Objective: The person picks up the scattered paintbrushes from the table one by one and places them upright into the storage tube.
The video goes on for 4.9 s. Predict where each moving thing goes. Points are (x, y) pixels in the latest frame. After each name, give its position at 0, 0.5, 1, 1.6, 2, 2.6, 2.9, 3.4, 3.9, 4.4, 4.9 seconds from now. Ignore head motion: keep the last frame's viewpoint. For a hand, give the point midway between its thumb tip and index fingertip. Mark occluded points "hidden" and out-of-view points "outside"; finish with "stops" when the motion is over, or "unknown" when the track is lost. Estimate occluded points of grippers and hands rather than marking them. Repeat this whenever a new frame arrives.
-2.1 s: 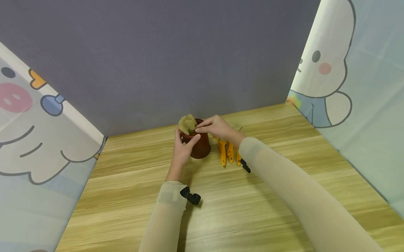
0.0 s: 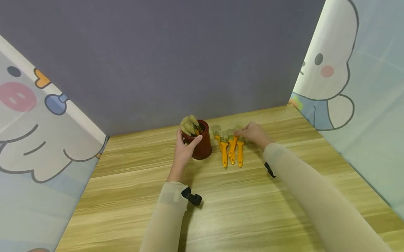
orange-handled paintbrush: (235, 141) (237, 142) (246, 143) (246, 141) (244, 144) (242, 145) (243, 142) (236, 123) (222, 106) (202, 102) (197, 117)
right hand: (241, 136) (242, 137) (247, 137) (245, 136) (248, 137) (243, 140) (241, 136) (235, 118) (222, 102) (200, 98) (194, 114)

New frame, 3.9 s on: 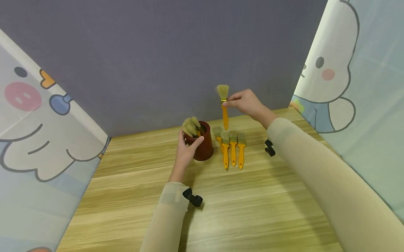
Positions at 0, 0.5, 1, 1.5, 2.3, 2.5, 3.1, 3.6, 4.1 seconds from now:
orange-handled paintbrush: (224, 107) (204, 103) (199, 118) (198, 127) (196, 129) (197, 129) hidden hidden hidden
right hand: (224, 103) (202, 100) (196, 115) (196, 125) (198, 124) (203, 120) (232, 121) (243, 136) (245, 143)

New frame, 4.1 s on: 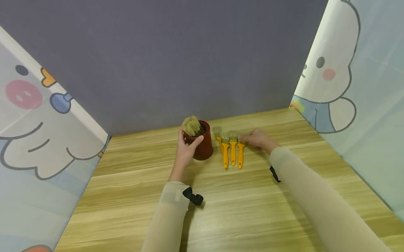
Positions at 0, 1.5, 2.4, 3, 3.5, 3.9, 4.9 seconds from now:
orange-handled paintbrush: (241, 148) (246, 148) (222, 102) (200, 106) (200, 116) (200, 123) (200, 125)
right hand: (245, 143) (248, 143) (225, 96) (199, 98) (197, 108) (198, 118) (203, 124)

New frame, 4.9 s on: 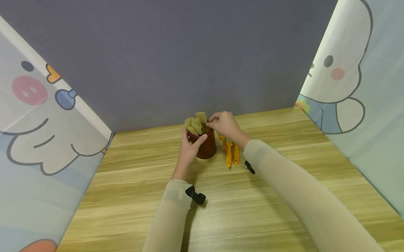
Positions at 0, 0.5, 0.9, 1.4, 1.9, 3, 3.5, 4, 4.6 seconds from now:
orange-handled paintbrush: (236, 148) (236, 148) (236, 148) (236, 148) (236, 146) (245, 145) (245, 141) (242, 130) (231, 115)
right hand: (207, 123) (223, 113) (233, 122) (242, 138) (240, 139) (245, 141) (243, 134) (240, 123) (229, 107)

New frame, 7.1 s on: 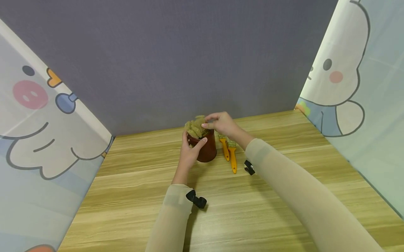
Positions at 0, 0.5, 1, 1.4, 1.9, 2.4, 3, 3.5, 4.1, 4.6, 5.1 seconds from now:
orange-handled paintbrush: (232, 152) (232, 152) (232, 152) (232, 152) (232, 152) (232, 152) (232, 153) (233, 153) (235, 153) (236, 135) (232, 120)
right hand: (201, 123) (203, 119) (205, 125) (212, 122) (228, 128) (235, 145) (233, 149) (235, 148) (236, 149) (236, 130) (233, 116)

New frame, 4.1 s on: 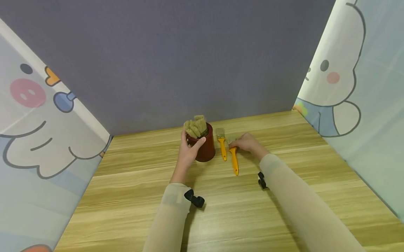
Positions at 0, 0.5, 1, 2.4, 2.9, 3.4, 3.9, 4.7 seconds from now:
orange-handled paintbrush: (234, 153) (234, 134) (230, 120) (202, 123) (202, 129) (201, 131) stops
right hand: (234, 149) (235, 130) (232, 116) (203, 116) (204, 128) (204, 132) (202, 132) (203, 136)

